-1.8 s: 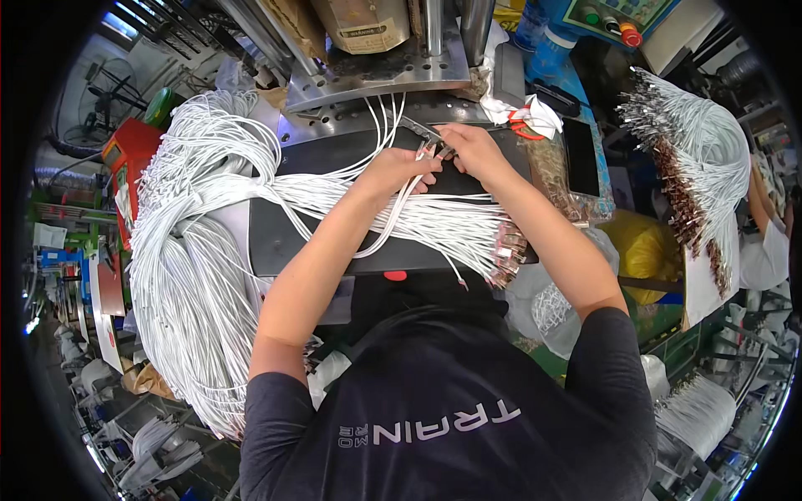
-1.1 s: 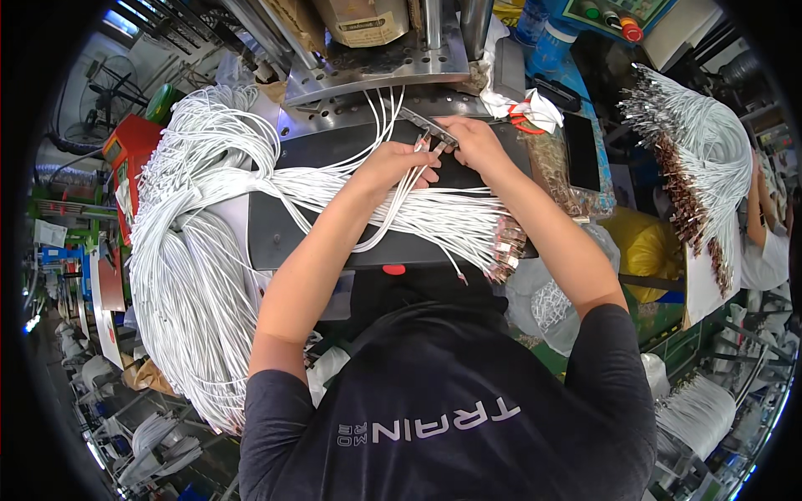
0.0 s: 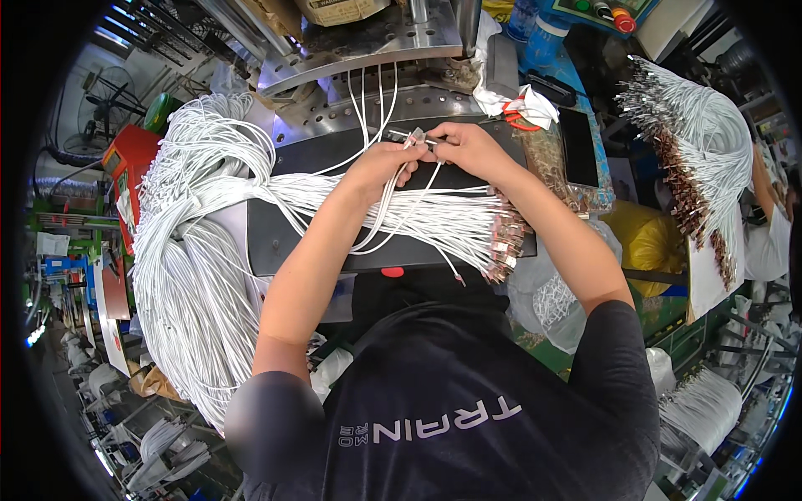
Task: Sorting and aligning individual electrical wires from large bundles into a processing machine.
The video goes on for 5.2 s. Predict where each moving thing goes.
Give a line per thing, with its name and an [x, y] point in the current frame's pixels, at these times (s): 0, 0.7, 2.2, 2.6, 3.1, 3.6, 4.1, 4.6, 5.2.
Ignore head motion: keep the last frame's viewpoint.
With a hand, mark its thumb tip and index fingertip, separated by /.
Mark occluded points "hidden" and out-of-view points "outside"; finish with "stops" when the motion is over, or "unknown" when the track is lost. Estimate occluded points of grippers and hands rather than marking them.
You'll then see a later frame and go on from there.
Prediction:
metal connector jig bar: [417, 138] [419, 133] [433, 134] [424, 142] [425, 150] [426, 153] [426, 153] [403, 136] hidden
metal connector jig bar: hidden hidden hidden hidden hidden hidden [394, 96] [429, 105] [429, 105]
set of four white cables: [373, 113] [373, 113] [373, 113] [373, 113] [373, 113] [338, 106] [223, 175] hidden hidden
set of four white cables: [399, 178] [400, 178] [404, 180] [405, 185] [416, 195] [417, 199] [417, 199] [401, 170] [375, 93]
white plastic molding runner: hidden hidden hidden hidden hidden hidden [386, 116] [413, 146] [413, 146]
left hand: [428, 152]/[432, 165] [426, 149]/[433, 163] [406, 145]/[409, 157] [409, 157]/[404, 169] [401, 156]/[388, 160] [373, 110]/[382, 120] [227, 163]/[235, 173] [417, 206]/[408, 199] [400, 84]/[384, 101]
right hand: [434, 151]/[426, 143] [436, 147]/[428, 135] [439, 157]/[441, 141] [439, 163]/[438, 148] [451, 153]/[457, 145] [395, 30]/[406, 24] [413, 94]/[419, 79] [448, 144]/[448, 133] [409, 27]/[418, 33]

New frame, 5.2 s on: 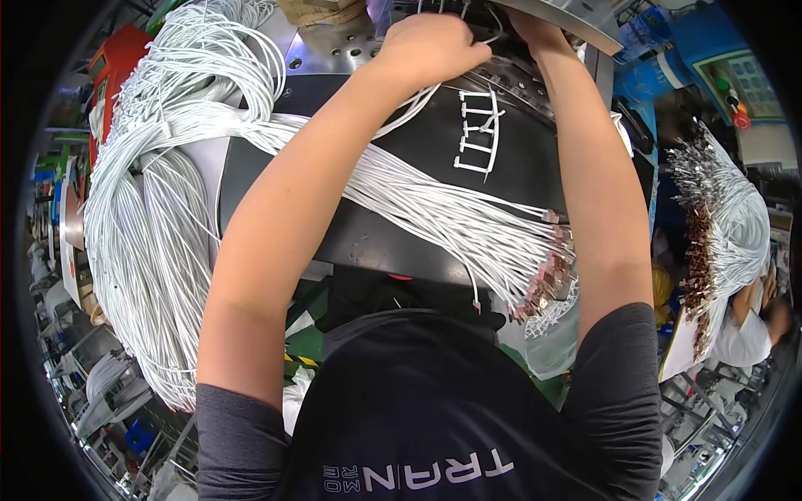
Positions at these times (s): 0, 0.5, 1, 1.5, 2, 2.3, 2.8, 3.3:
set of four white cables: [441, 44] [437, 62] [442, 68] [446, 60] [441, 76] stops
left hand: [485, 47]/[453, 58] [435, 26]/outside [441, 23]/outside [430, 20]/outside [342, 305]/[360, 319] [300, 251]/[311, 252] [300, 253]/[308, 253] [344, 281]/[349, 290]
right hand: outside [447, 33]/outside [455, 28]/[472, 0] [469, 32]/[479, 16] [602, 294]/[592, 299] [495, 307]/[499, 290] [495, 312]/[500, 300] [529, 304]/[523, 305]

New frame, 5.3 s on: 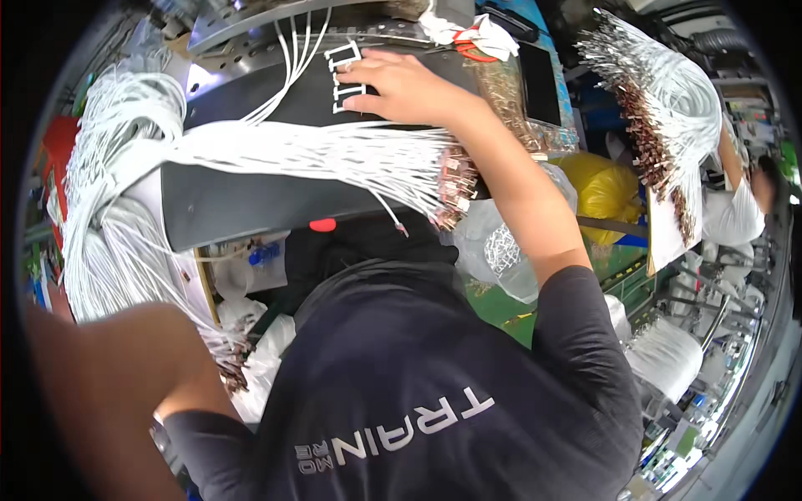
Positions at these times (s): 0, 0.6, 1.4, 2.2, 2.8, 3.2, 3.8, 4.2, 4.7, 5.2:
set of four white cables: hidden hidden hidden hidden hidden [310, 106] [311, 102] [319, 95] [323, 93] [331, 167]
right hand: [354, 96]/[348, 83] [550, 203]/[546, 205] [467, 67]/[463, 51] [361, 169]/[346, 115] [359, 129]/[342, 95] [392, 122]/[382, 94] [361, 110]/[357, 90] [347, 104]/[338, 83] [368, 103]/[363, 81] [349, 104]/[339, 92]

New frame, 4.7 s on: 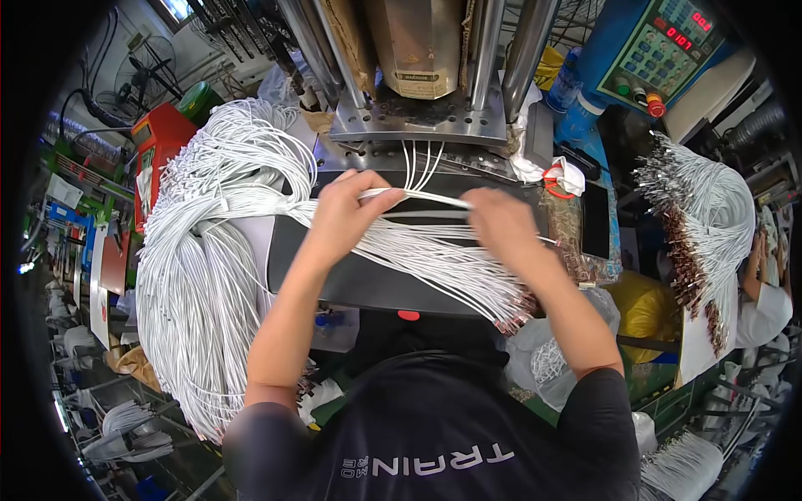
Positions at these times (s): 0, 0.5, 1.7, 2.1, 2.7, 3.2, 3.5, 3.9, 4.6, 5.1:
metal connector jig bar: [474, 168] [474, 168] [456, 187] [466, 174] [450, 190] [463, 195] [466, 190] [456, 201] [462, 209] [462, 209]
set of four white cables: [436, 198] [430, 258] [440, 226] [441, 224] [445, 230] [444, 234] [443, 229] [447, 239] [428, 240] [428, 240]
white plastic molding runner: hidden hidden hidden hidden hidden hidden hidden hidden [433, 142] [446, 178]
left hand: [402, 203]/[391, 206] [466, 241]/[471, 256] [461, 212]/[458, 224] [457, 206]/[460, 218] [460, 206]/[462, 218] [457, 214]/[455, 224] [442, 201]/[443, 213] [439, 202]/[431, 210] [430, 185]/[422, 178] [318, 195]/[321, 185]
right hand: [467, 214]/[466, 195] [458, 214]/[449, 201] [475, 189]/[461, 188] [480, 193]/[472, 182] [467, 205]/[461, 193] [470, 216]/[471, 203] [471, 213]/[473, 202] [474, 208]/[475, 203] [451, 88]/[455, 73] [469, 165]/[478, 154]

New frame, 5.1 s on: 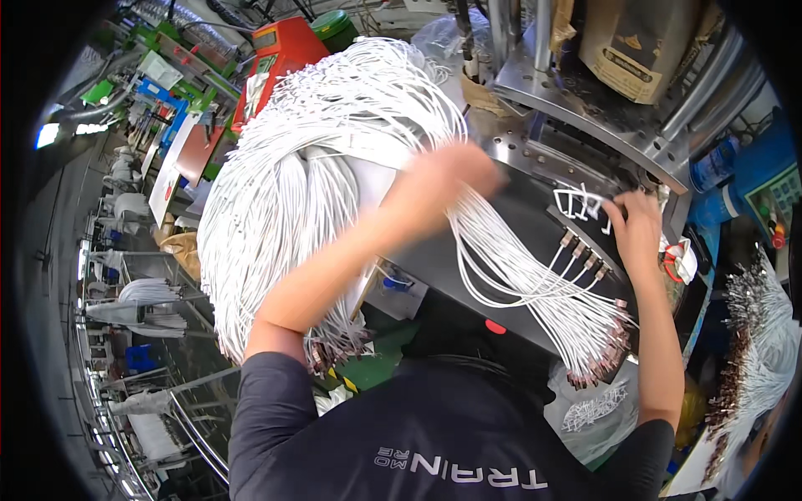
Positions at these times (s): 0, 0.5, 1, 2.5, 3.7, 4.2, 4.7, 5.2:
metal connector jig bar: [586, 242] [582, 202] hidden hidden hidden hidden hidden hidden
set of four white cables: [561, 273] [564, 239] [577, 161] [573, 185] stops
set of four white cables: hidden hidden hidden hidden hidden hidden [544, 209] [593, 240]
white plastic molding runner: [581, 205] [586, 210] [590, 215] [590, 215] [590, 215] [586, 224] [600, 394] hidden
left hand: [458, 171]/[464, 162] [552, 278]/[555, 266] [590, 173]/[580, 162] [415, 285]/[425, 298] [473, 329]/[471, 325] [554, 309]/[578, 262] [460, 184]/[460, 168] [570, 253]/[570, 239]
right hand: [608, 202]/[619, 195] [610, 217]/[610, 207] [615, 119]/[615, 118] [561, 387]/[566, 381] [620, 368]/[612, 377] [614, 245]/[613, 236] [593, 394]/[591, 395] [600, 285]/[622, 236]

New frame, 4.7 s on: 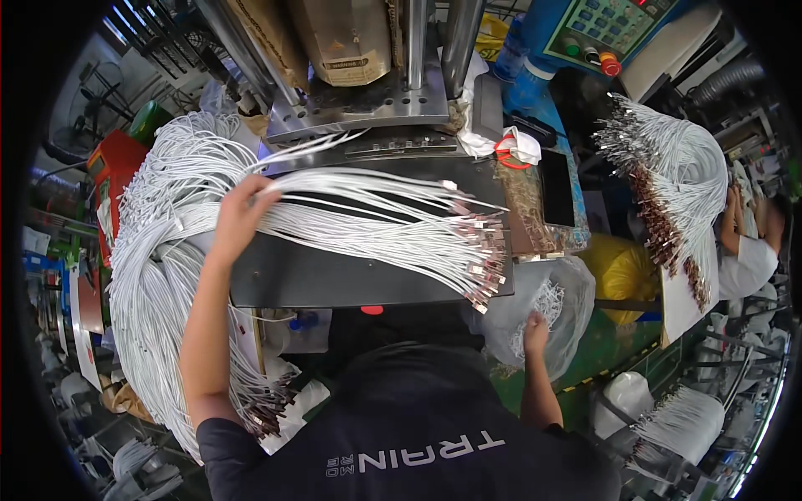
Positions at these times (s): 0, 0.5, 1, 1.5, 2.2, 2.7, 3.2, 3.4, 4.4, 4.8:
metal connector jig bar: [414, 145] [414, 145] [414, 145] [414, 145] [414, 145] [400, 145] [401, 164] [410, 161] [402, 165] [401, 171]
set of four white cables: [363, 185] [404, 185] [384, 178] [378, 179] [406, 242] [379, 204] [385, 207] [388, 207] [394, 214] [388, 214]
left hand: [279, 207]/[276, 194] [389, 209]/[387, 197] [315, 191]/[310, 201] [318, 204]/[310, 220] [424, 236]/[427, 251] [380, 166]/[391, 165] [388, 175]/[400, 181] [396, 180]/[403, 189] [414, 192]/[416, 202] [413, 192]/[413, 204]
right hand: [534, 311]/[534, 313] [433, 219]/[432, 164] [440, 196]/[441, 165] [436, 187]/[428, 155] [417, 190]/[405, 179] [420, 153]/[416, 141] [422, 178]/[416, 174] [431, 162]/[421, 165] [426, 171]/[415, 169] [418, 183]/[410, 175]

